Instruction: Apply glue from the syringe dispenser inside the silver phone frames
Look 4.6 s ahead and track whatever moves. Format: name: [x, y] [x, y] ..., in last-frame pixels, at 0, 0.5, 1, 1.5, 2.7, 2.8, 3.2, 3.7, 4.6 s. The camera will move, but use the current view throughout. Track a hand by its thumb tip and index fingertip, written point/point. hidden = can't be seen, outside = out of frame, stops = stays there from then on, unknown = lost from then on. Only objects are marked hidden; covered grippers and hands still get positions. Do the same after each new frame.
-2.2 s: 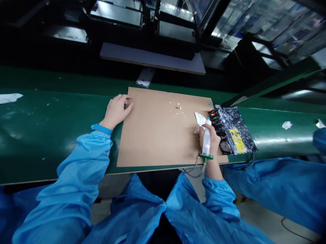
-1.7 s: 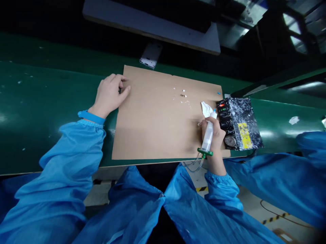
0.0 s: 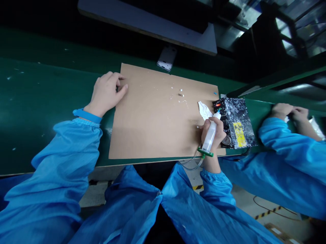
right hand: [207, 120]/[208, 119] [206, 120]/[207, 119] [206, 120]/[208, 117] [202, 120]/[204, 117] [203, 120]/[204, 118] [204, 120]/[205, 118] [204, 120]/[205, 118] [201, 121]/[202, 118] [207, 120]/[207, 118]

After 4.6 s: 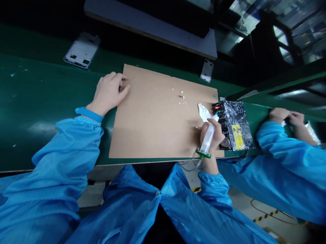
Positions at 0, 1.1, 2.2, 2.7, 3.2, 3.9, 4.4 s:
glue syringe dispenser with green cap: [208, 137] [216, 134] hidden [189, 127] stops
silver phone frame: [83, 50] [95, 44] [162, 134] stops
left hand: [128, 87]/[127, 82] [103, 66]/[80, 41] [160, 128]/[164, 107] stops
right hand: [206, 121]/[207, 120] [212, 121]/[212, 114] unknown

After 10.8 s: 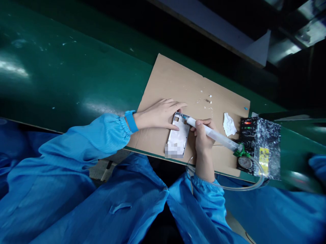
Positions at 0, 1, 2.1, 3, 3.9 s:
glue syringe dispenser with green cap: [213, 134] [213, 134] [224, 140] [220, 145] [223, 145]
silver phone frame: [177, 135] [177, 135] [156, 38] stops
left hand: [177, 129]/[188, 108] [177, 128]/[188, 107] [162, 85]/[161, 77] stops
right hand: [197, 119]/[198, 125] [198, 120]/[198, 126] [220, 124]/[214, 126] [221, 136]/[223, 130] [223, 134]/[225, 127]

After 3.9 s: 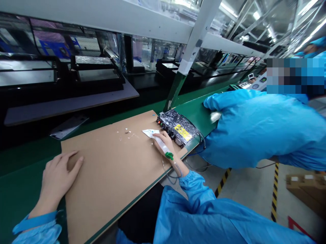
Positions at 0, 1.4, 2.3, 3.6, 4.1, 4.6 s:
left hand: [82, 158]/[79, 152] [81, 155]/[76, 153] [81, 156]/[76, 152] [82, 156]/[79, 150] [82, 157]/[79, 151] [73, 156]/[75, 151]

